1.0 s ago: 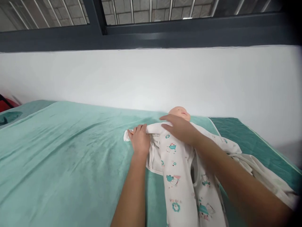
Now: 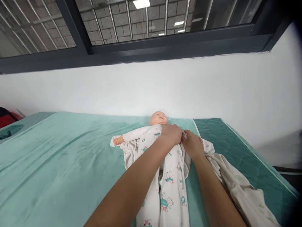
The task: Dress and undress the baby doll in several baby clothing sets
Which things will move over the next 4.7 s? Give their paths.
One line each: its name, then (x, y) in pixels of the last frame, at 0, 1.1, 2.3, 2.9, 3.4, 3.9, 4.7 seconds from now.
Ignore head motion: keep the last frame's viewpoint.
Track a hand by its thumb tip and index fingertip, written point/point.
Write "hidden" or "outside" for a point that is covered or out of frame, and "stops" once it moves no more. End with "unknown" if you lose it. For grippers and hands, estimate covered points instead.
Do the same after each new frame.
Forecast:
baby doll: (159, 134) (154, 131) (151, 132) (158, 135) stops
white baby pants with teal print: (163, 183) (163, 183) (163, 183) (163, 183) (159, 195) (161, 198) (163, 201)
white baby shirt: (132, 151) (183, 151) (185, 155) stops
left hand: (180, 137)/(179, 135) (181, 137)/(182, 131) (181, 138)/(181, 131) (145, 145)/(143, 131) (140, 150)/(142, 148) (144, 148)/(144, 151) (149, 155)/(144, 158)
right hand: (182, 134)/(183, 133) (193, 130)/(190, 134) (204, 127)/(200, 125) (156, 143)/(158, 128) (166, 146)/(160, 142) (159, 146)/(161, 150) (158, 157)/(165, 158)

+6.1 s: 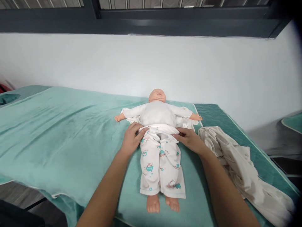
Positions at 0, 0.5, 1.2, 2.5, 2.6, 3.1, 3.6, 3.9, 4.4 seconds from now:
white baby pants with teal print: (161, 162) (160, 158) (160, 152) (161, 157) (161, 159) (162, 162) (164, 214) outside hidden
left hand: (145, 129)/(145, 132) (143, 131)/(145, 128) (142, 143)/(146, 139) (148, 174)/(150, 152) (151, 185)/(150, 151) (157, 191)/(155, 159) outside unknown
right hand: (172, 135)/(178, 139) (171, 133)/(176, 136) (178, 130)/(177, 130) (176, 155)/(175, 154) (176, 170)/(174, 157) (173, 193)/(177, 175) outside unknown

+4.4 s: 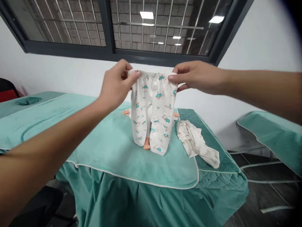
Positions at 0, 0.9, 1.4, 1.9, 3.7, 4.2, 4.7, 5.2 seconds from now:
baby doll: (149, 123) (149, 123) (149, 105) (151, 106) (106, 106) stops
white baby pants with teal print: (153, 108) (138, 133) (136, 137) (136, 137) hidden (166, 125) (162, 116) (154, 131)
white baby shirt: (168, 119) (168, 119) (168, 119) (168, 119) (158, 120) (176, 126) (170, 136) (157, 149)
left hand: (139, 76)/(136, 73) (136, 120)/(137, 112) (143, 109)/(141, 112) unknown
right hand: (173, 70)/(176, 81) (151, 110)/(154, 104) (154, 101)/(159, 102) (153, 97)/(160, 97) (153, 113)/(156, 114) (169, 109)/(169, 110) (170, 131)/(174, 131) (159, 126)/(154, 129)

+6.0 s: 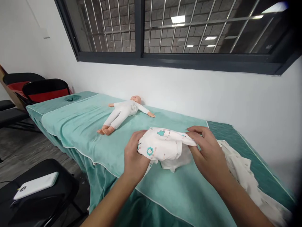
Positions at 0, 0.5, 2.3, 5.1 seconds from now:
white baby pants with teal print: (163, 143) (200, 141) (166, 153) hidden
left hand: (152, 145)/(150, 134) (183, 149)/(193, 135) (173, 164)/(162, 145) unknown

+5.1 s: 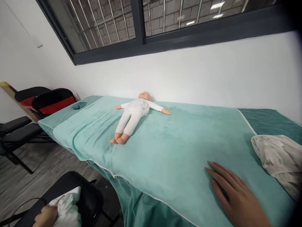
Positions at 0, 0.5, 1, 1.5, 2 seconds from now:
right hand: (212, 185)/(206, 170) (212, 187)/(207, 171) (215, 190)/(208, 173) stops

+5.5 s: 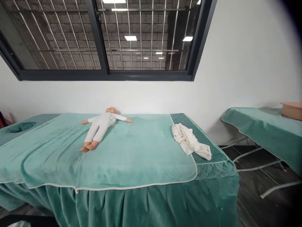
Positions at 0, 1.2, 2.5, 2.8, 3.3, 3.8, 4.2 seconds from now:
cream baby top: (194, 143) (200, 140) (172, 132) (163, 135) stops
cream patterned baby pants: (182, 139) (185, 137) (148, 144) (150, 144) (160, 135) (192, 141) (190, 141)

